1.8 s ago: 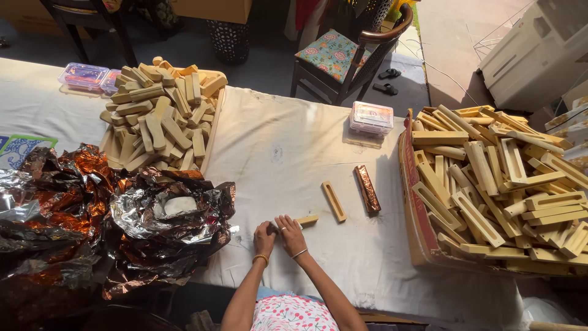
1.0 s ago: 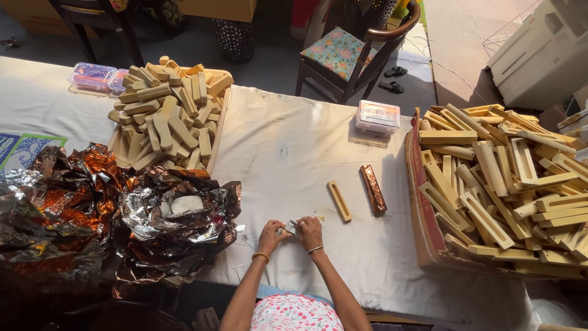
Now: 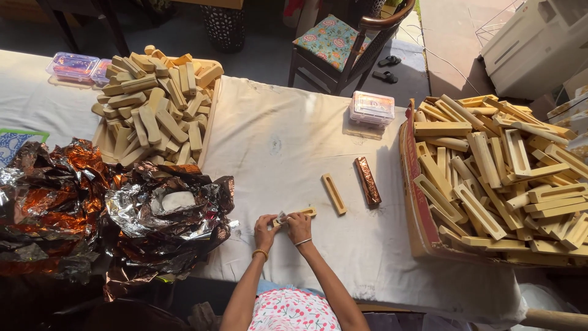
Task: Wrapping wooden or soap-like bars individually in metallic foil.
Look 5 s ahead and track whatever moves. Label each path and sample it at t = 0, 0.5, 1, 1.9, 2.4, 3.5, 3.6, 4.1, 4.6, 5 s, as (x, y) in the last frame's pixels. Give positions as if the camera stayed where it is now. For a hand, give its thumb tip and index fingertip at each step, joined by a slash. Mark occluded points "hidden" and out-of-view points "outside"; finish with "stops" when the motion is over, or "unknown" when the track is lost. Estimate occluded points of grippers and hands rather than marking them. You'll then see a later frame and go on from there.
slotted wooden bar: (294, 217) (299, 217) (300, 218) (300, 220) (299, 218) (295, 193) (295, 192) (314, 205) (317, 211) (315, 214)
grey sandpaper piece: (282, 218) (288, 219) (312, 212) (301, 213) (306, 207) (305, 195) (305, 194) (329, 191) (334, 199) (336, 198)
left hand: (280, 228)/(277, 215) (284, 231)/(281, 217) (288, 233)/(284, 219) (285, 235)/(276, 212) (284, 232)/(279, 211) (293, 212)/(289, 204) (295, 212)/(290, 206) (311, 224)/(305, 213) (303, 218)/(313, 229) (300, 216)/(304, 227)
right hand: (288, 223)/(282, 220) (294, 224)/(287, 220) (312, 218)/(305, 214) (293, 226)/(297, 209) (301, 219)/(301, 204) (308, 207)/(294, 205) (309, 206)/(299, 202) (323, 184)/(319, 185) (336, 180)/(330, 188) (328, 190)/(326, 197)

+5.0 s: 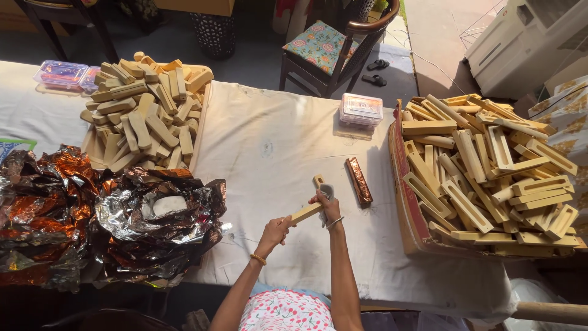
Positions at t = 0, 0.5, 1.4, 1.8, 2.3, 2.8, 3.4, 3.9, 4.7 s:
slotted wooden bar: (305, 213) (310, 213) (301, 197) (288, 193) (300, 195) (296, 194) (289, 192) (299, 199) (297, 209)
grey sandpaper piece: (326, 198) (335, 199) (305, 198) (305, 201) (310, 213) (307, 214) (300, 212) (297, 207) (294, 221)
left hand: (290, 215)/(295, 227) (302, 223)/(295, 221) (290, 214)/(294, 213) (282, 211)/(287, 212) (291, 214)/(293, 211) (288, 213)/(288, 209) (282, 211)/(283, 209) (291, 214)/(291, 218) (296, 234)/(286, 222)
right hand: (318, 189)/(316, 196) (338, 190)/(327, 196) (310, 196)/(306, 193) (327, 196)/(320, 190) (328, 203)/(304, 201) (313, 200)/(304, 194) (319, 194)/(300, 194) (314, 194)/(297, 186) (295, 204)/(291, 205)

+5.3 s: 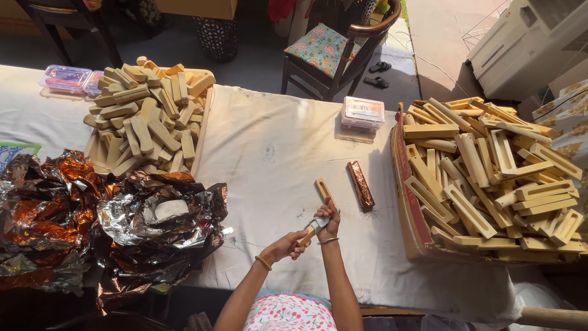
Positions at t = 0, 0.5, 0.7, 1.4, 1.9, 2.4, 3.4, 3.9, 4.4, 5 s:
slotted wooden bar: (312, 231) (308, 219) (309, 218) (308, 228) (313, 223) (313, 228) (318, 231) (312, 233) (309, 234) (317, 221)
grey sandpaper piece: (318, 223) (305, 223) (304, 222) (317, 221) (308, 228) (313, 229) (325, 223) (321, 224) (328, 223) (312, 226)
left hand: (307, 230)/(305, 246) (307, 234)/(295, 235) (305, 233)/(293, 234) (303, 236)/(297, 247) (298, 224)/(301, 243) (300, 231)/(305, 247) (308, 243)/(304, 255) (306, 248)/(299, 254) (298, 245)/(295, 252) outside/(266, 328)
right hand: (333, 201)/(329, 197) (307, 202)/(310, 204) (306, 202)/(309, 205) (320, 202)/(321, 200) (321, 206)/(317, 201) (324, 207)/(323, 204) (332, 204)/(330, 199) (325, 205)/(325, 202) (333, 206)/(334, 203) (316, 205)/(319, 210)

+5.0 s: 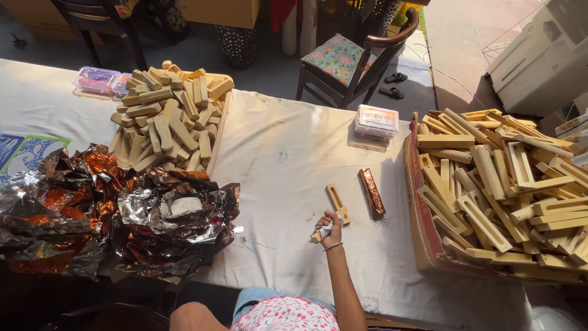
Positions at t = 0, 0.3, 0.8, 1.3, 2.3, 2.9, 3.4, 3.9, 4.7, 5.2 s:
slotted wooden bar: (329, 226) (325, 224) (316, 212) (326, 223) (291, 229) (296, 226) (282, 208) (303, 215) (298, 236) (299, 235)
grey sandpaper piece: (323, 231) (321, 227) (309, 220) (321, 227) (311, 246) (322, 222) (316, 240) (315, 218) (317, 218) (314, 224)
left hand: outside/(274, 322) outside/(163, 308) (286, 225)/(269, 201) (312, 238)/(311, 236) (284, 221)/(283, 214) (281, 218)/(280, 234) (268, 211)/(274, 224) (295, 226)/(300, 239) (289, 236)/(285, 249) (291, 234)/(290, 234)
right hand: (329, 210)/(331, 215) (323, 209)/(327, 215) (313, 201)/(313, 200) (331, 206)/(331, 206) (288, 247)/(283, 237) (307, 214)/(313, 208) (322, 216)/(317, 226) (333, 209)/(307, 202) (312, 218)/(307, 215) (324, 228)/(327, 220)

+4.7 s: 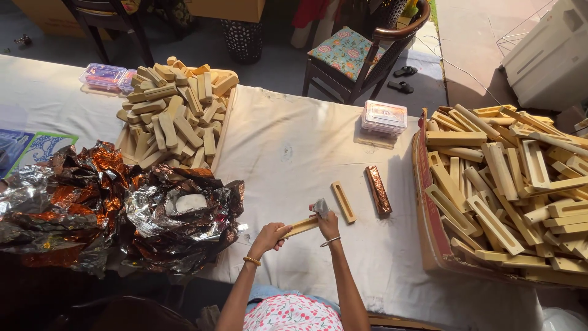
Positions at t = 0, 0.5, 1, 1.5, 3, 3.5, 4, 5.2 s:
grey sandpaper piece: (321, 209) (318, 214) (288, 226) (296, 222) (304, 222) (286, 227) (286, 225) (295, 227)
left hand: (292, 226)/(288, 238) (294, 224)/(293, 224) (283, 223)/(287, 221) stops
right hand: (315, 208)/(310, 205) (327, 219)/(330, 211) (294, 230)/(293, 220) (298, 221)/(305, 224) (304, 221)/(309, 223) (292, 232)/(291, 225) (291, 235)/(290, 224) (298, 235)/(297, 221)

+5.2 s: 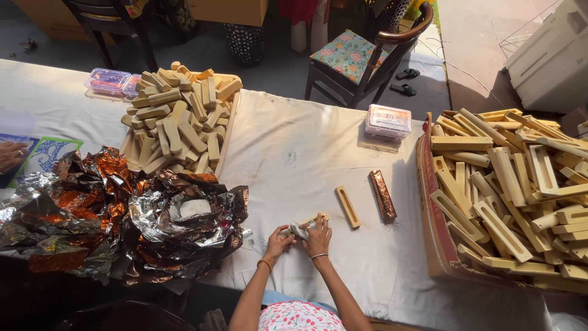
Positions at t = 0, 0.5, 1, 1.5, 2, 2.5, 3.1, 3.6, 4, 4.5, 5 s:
grey sandpaper piece: (299, 231) (297, 232) (313, 221) (297, 229) (317, 216) (316, 215) (294, 224) (295, 219) (314, 218) (295, 224) (304, 220)
left hand: (294, 235)/(291, 225) (291, 233)/(289, 224) (293, 232)/(292, 223) (293, 232)/(291, 223) (295, 230)/(295, 221) (296, 223)/(296, 217) (285, 217)/(294, 220) (281, 216)/(292, 222) (285, 219)/(294, 221) (282, 213)/(292, 219) (291, 219)/(296, 219)
right hand: (301, 239)/(301, 225) (294, 242)/(298, 227) (315, 226)/(318, 219) (298, 234)/(304, 223) (315, 222)/(320, 215) (311, 223)/(316, 217) (296, 233)/(291, 215) (287, 232)/(296, 211) (314, 228)/(316, 212) (289, 238)/(286, 220) (287, 239)/(299, 214)

